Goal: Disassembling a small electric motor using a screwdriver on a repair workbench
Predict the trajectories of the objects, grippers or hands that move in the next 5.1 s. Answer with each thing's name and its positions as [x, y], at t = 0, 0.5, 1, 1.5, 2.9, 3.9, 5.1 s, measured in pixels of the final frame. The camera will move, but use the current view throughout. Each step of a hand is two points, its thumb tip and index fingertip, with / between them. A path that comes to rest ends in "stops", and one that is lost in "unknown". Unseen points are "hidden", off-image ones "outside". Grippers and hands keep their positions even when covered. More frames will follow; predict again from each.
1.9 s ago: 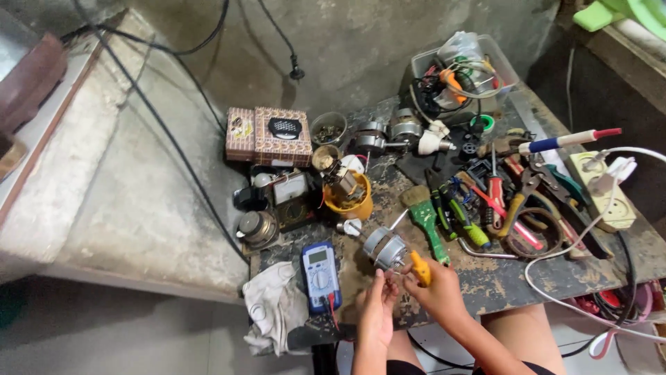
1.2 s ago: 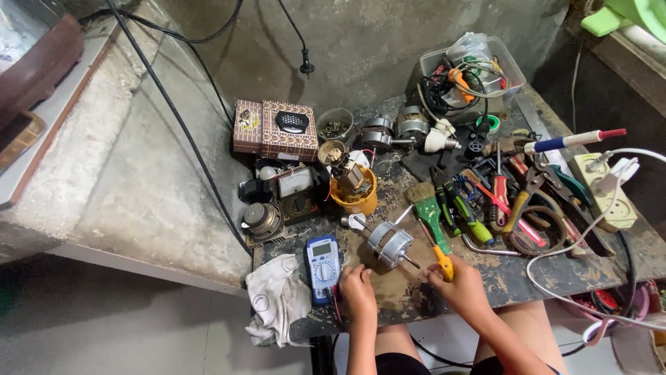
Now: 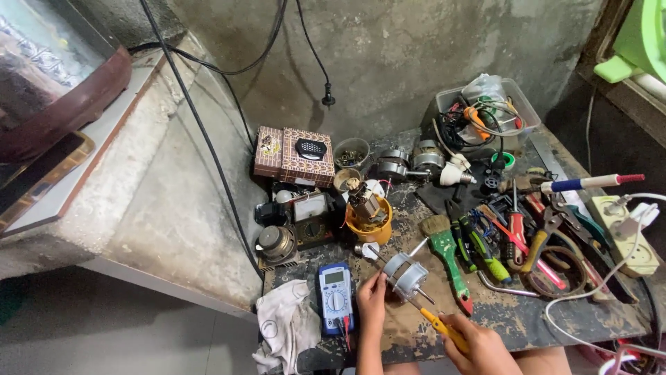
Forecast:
right hand: [443, 339]/[439, 320] [440, 336]/[438, 319] [440, 338]/[439, 325] [432, 324]/[437, 327] [429, 335]/[433, 322] [429, 327]/[432, 336] [446, 326]/[447, 330]

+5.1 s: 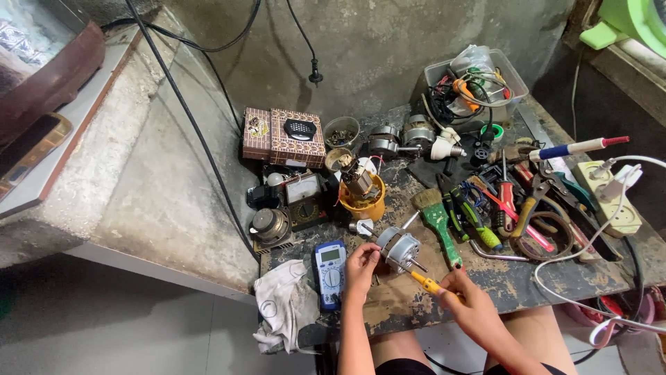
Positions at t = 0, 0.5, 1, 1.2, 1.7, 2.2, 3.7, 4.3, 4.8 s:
right hand: [441, 292]/[442, 296] [433, 301]/[431, 299] [440, 306]/[442, 296] [435, 305]/[437, 303] [434, 299]/[438, 284] [440, 292]/[443, 295] [437, 306]/[439, 293] [439, 300]/[438, 310] [443, 293]/[445, 296]

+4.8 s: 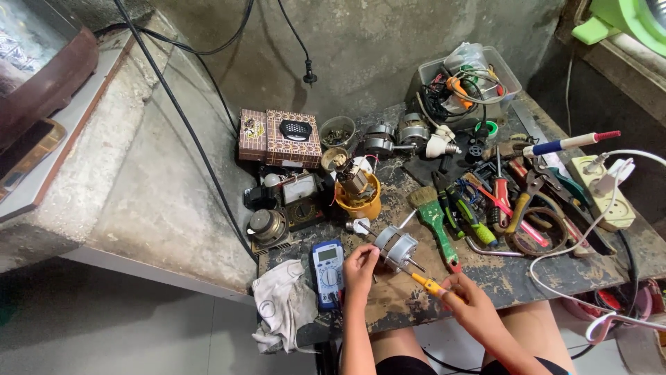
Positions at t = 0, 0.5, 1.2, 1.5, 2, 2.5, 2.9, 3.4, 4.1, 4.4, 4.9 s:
left hand: [377, 251]/[378, 248] [378, 252]/[378, 249] [373, 251]/[374, 247] [373, 251]/[374, 247] [375, 251]/[375, 248] [376, 251]/[375, 247] [365, 259]/[365, 256] [374, 249]/[375, 247] stops
right hand: [439, 290]/[441, 294] [443, 298]/[438, 297] [441, 296]/[436, 279] [436, 291]/[440, 301] [440, 305]/[440, 284] [436, 307]/[443, 291] [433, 310]/[427, 290] [442, 294]/[436, 285] [443, 292]/[437, 290] [437, 302]/[437, 286] [443, 298]/[436, 290]

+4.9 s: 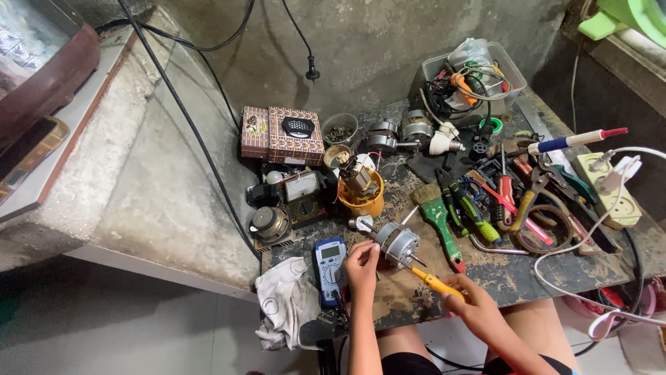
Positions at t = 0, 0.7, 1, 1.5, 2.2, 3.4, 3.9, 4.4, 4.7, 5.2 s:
left hand: [376, 248]/[377, 245] [376, 248]/[377, 245] [375, 248]/[377, 245] [376, 249]/[377, 246] [377, 249]/[377, 243] [377, 248]/[378, 247] [377, 248]/[378, 247] [375, 248]/[377, 246] [373, 249]/[375, 246] [372, 274]/[374, 279]

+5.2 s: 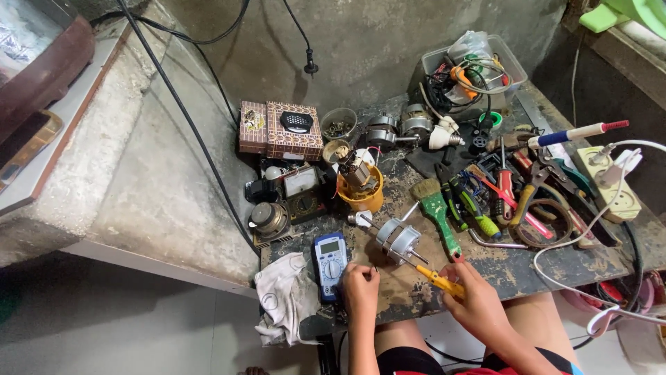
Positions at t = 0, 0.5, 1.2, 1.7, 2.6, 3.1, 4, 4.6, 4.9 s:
silver electric motor: [398, 239] [398, 239] [398, 240] [398, 237] [396, 240] [396, 240] [409, 229] [409, 238] [408, 239]
yellow-handled screwdriver: [435, 279] [436, 280] [438, 275] [401, 253] [407, 284] [395, 279] [464, 259] [442, 251] [455, 261]
left hand: [372, 270]/[374, 275] [363, 266]/[370, 267] [379, 246]/[379, 242] [381, 249]/[382, 247] [371, 251]/[375, 244] [344, 263]/[350, 250] [412, 223]/[386, 204] [420, 248]/[391, 222] [416, 253]/[391, 227]
right hand: [446, 296]/[443, 279] [445, 295]/[442, 278] [445, 290]/[443, 274] [399, 263]/[405, 248] [411, 298]/[414, 289] [393, 289]/[391, 273] [445, 263]/[442, 261] [425, 258]/[430, 251] [454, 276]/[461, 258]

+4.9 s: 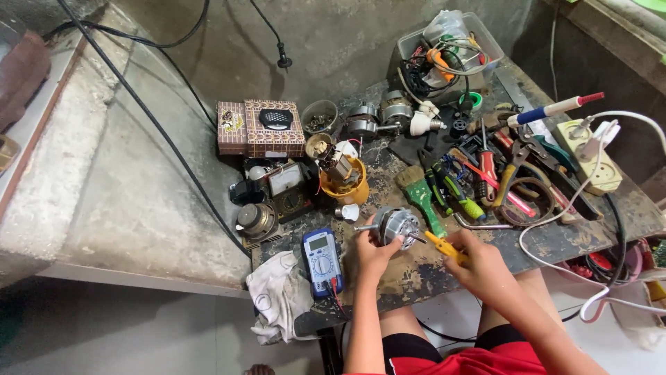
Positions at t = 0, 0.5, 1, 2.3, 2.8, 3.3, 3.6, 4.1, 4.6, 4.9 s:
yellow-handled screwdriver: [442, 246] [432, 239] [426, 230] [430, 231] [435, 236] [436, 237] [440, 229] [438, 232] [434, 238] [438, 232]
left hand: [403, 241]/[378, 216] [402, 242]/[377, 217] [404, 242]/[381, 215] [401, 245]/[380, 218] [403, 244]/[380, 216] [404, 246]/[383, 216] [404, 246]/[383, 216] [404, 244]/[383, 214] [392, 229]/[382, 215] [380, 218]/[382, 214]
right hand: [443, 261]/[448, 242] [438, 251]/[436, 236] [435, 243]/[434, 231] [437, 231]/[441, 248] [436, 248]/[446, 245] [442, 250]/[442, 232] [451, 242]/[450, 223] [452, 243]/[449, 229] [438, 249]/[443, 238] [448, 247]/[445, 226]

